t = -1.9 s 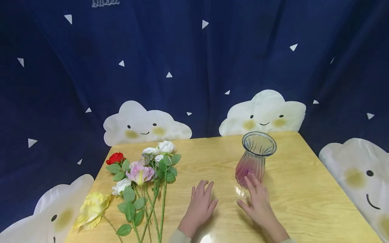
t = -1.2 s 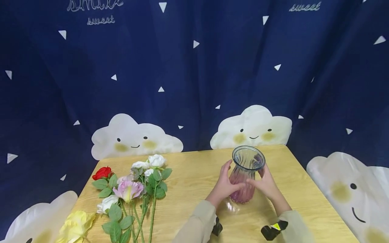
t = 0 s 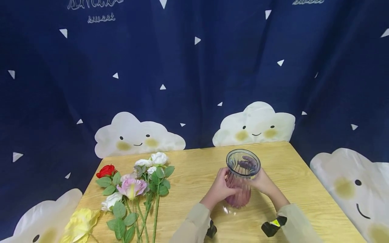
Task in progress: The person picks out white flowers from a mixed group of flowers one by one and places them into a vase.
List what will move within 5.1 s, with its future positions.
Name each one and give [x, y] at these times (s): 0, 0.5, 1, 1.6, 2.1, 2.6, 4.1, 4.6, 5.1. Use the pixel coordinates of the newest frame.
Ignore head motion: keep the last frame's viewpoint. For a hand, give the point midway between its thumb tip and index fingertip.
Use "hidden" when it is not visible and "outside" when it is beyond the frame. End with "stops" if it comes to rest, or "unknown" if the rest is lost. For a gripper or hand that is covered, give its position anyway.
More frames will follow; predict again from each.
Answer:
purple ribbed glass vase: [241, 178] [226, 190] [221, 194] stops
long-stemmed white rose: [159, 177] [159, 177] [159, 177] [159, 177] [159, 177] [159, 177] [163, 169] [165, 139] [176, 112]
left hand: [239, 178] [225, 189] [219, 193] [209, 194] [184, 196] [169, 201] [160, 207] [163, 179] [178, 155]
right hand: [243, 169] [228, 181] [223, 187] stops

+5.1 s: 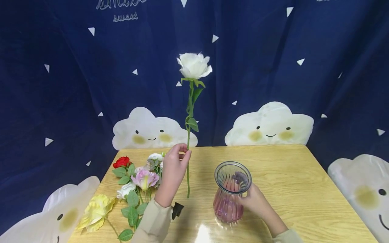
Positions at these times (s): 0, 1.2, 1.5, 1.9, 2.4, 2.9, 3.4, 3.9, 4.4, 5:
long-stemmed white rose: [191, 108] [220, 91] [240, 111] [237, 123] [256, 147] [253, 143] stops
white rose spray with bud: [157, 166] [157, 166] [157, 166] [157, 166] [157, 166] [157, 166] [157, 166] [157, 166] [165, 170] [175, 169]
left hand: [191, 149] [225, 143] [233, 159] [232, 166] [224, 167] [190, 181] [163, 197] [156, 205] [157, 205] [157, 200]

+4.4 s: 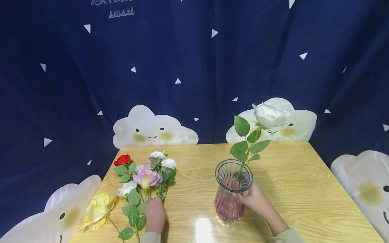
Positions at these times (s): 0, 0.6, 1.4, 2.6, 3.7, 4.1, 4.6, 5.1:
white rose spray with bud: [163, 171] [171, 170] [177, 157] [209, 99] [233, 110] [229, 119] [239, 144] [239, 144]
left hand: [158, 203] [158, 199] [163, 181] [195, 144] [228, 159] [226, 167] [218, 170] [192, 176]

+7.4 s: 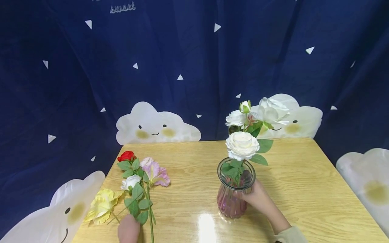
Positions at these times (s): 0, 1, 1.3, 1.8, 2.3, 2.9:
white rose with broad leaves: hidden [142, 164] [150, 152] [161, 142] [181, 129] [177, 114]

